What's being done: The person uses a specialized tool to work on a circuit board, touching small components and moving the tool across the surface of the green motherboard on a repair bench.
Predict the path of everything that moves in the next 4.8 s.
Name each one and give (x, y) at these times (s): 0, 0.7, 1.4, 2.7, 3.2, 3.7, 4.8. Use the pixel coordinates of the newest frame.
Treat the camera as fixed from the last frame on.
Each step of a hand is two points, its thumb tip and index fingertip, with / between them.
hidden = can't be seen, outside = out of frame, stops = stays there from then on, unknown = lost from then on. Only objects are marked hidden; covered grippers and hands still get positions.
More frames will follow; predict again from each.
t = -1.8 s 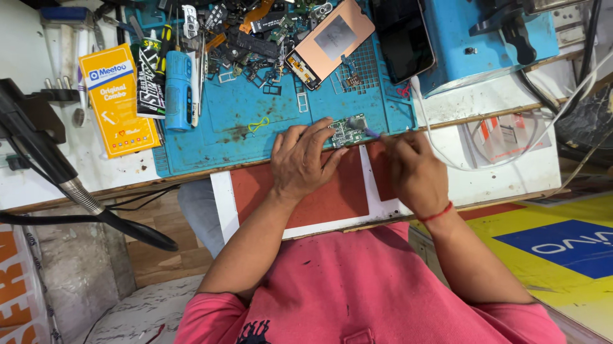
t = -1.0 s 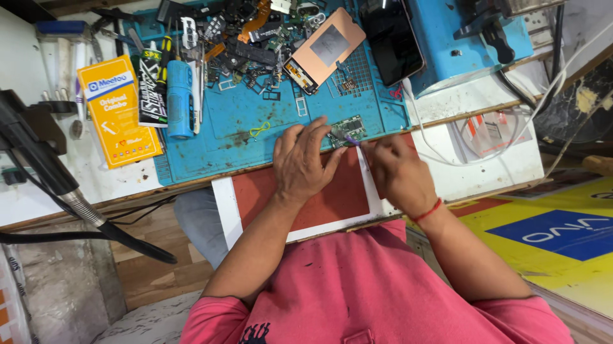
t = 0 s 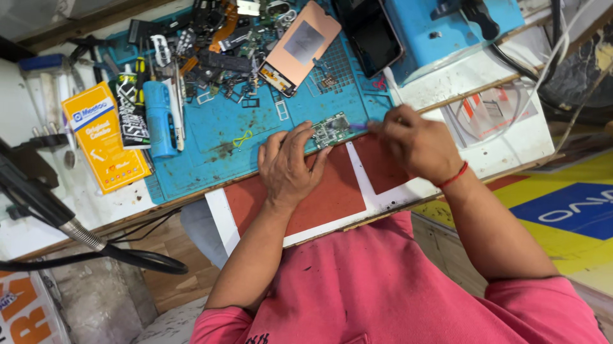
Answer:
purple-handled cleaning brush: (361, 127) (349, 143) (338, 127) (352, 135) (336, 141) (344, 144) (363, 121)
right hand: (381, 137)/(370, 130) (371, 168)/(359, 149) (356, 154)/(347, 135) (376, 146)/(349, 129) (362, 153)/(347, 139) (374, 162)/(352, 148) (391, 140)/(372, 122)

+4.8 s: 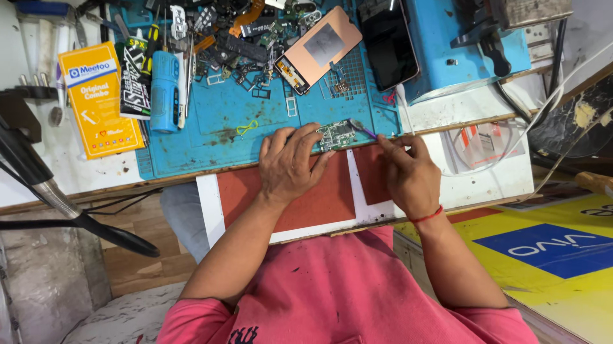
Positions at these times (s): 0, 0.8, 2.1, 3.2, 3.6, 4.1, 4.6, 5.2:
purple-handled cleaning brush: (371, 134) (356, 147) (360, 139) (364, 141) (357, 146) (348, 158) (353, 143) (353, 145)
right hand: (394, 156)/(380, 136) (376, 167)/(362, 148) (379, 161)/(367, 141) (389, 166)/(373, 145) (380, 168)/(364, 148) (358, 188)/(351, 166) (362, 169)/(357, 149) (378, 155)/(357, 141)

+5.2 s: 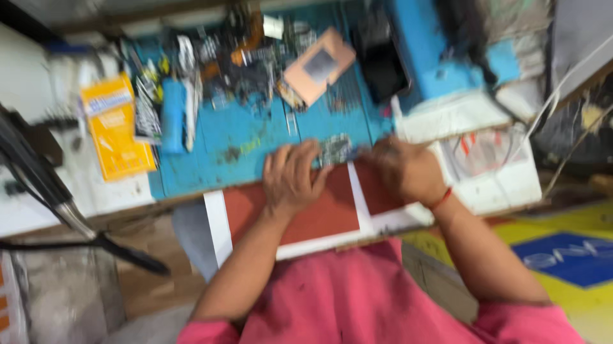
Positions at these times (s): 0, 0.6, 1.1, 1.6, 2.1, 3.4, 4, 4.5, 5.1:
purple-handled cleaning brush: (356, 153) (358, 148) (358, 146) (360, 163) (365, 160) (373, 149) (353, 161) (364, 166) (377, 147)
green circuit board: (333, 150) (335, 148) (335, 148) (337, 149) (341, 146) (349, 147) (346, 147) (347, 156) (352, 148)
left hand: (330, 163)/(316, 147) (332, 160)/(317, 145) (333, 160)/(318, 147) (335, 161)/(321, 147) (338, 161)/(323, 143) (345, 162)/(334, 139) (339, 165)/(329, 158) (343, 170)/(331, 167) (346, 164)/(336, 162)
right hand: (381, 161)/(360, 148) (374, 158)/(361, 146) (378, 160)/(364, 146) (386, 175)/(369, 161) (388, 180)/(376, 161) (391, 167)/(379, 151) (384, 172)/(375, 164) (394, 177)/(384, 163) (390, 163)/(382, 155)

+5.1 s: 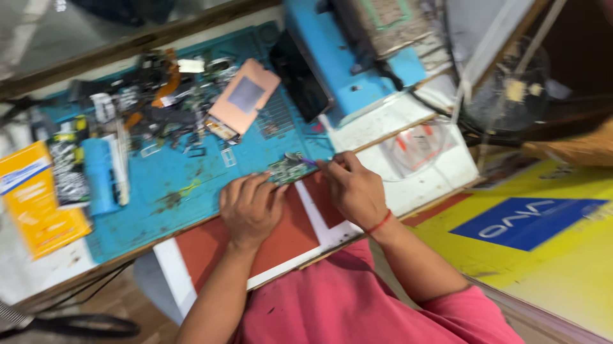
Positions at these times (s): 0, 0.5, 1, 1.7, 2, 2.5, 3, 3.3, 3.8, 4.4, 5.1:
purple-handled cleaning brush: (310, 163) (311, 163) (313, 167) (310, 162) (301, 180) (295, 183) (289, 180) (297, 164) (313, 158) (300, 180) (314, 163)
left hand: (284, 185)/(274, 185) (282, 181)/(273, 181) (285, 186)/(275, 184) (278, 186)/(265, 190) (276, 184)/(263, 181) (275, 186)/(261, 182) (280, 186)/(261, 177) stops
right hand: (325, 176)/(316, 170) (331, 177)/(319, 169) (335, 182)/(322, 173) (334, 176)/(319, 166) (328, 191)/(316, 187) (323, 189)/(310, 184) (317, 185)/(301, 177) (317, 175)/(303, 168) (337, 174)/(323, 172) (329, 185)/(315, 181) (338, 181)/(323, 174)

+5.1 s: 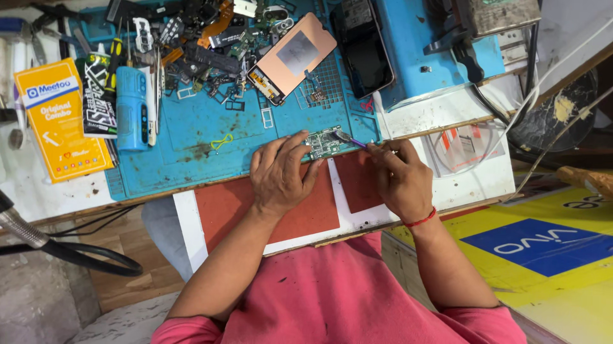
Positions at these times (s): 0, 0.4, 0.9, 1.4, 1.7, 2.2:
purple-handled cleaning brush: (358, 143) (340, 160) (345, 152) (327, 154) (354, 148) (356, 140)
right hand: (379, 166)/(365, 156) (371, 173)/(357, 166) (371, 169)/(355, 154) (354, 163)/(341, 154) (378, 162)/(366, 156) (376, 162)/(364, 151)

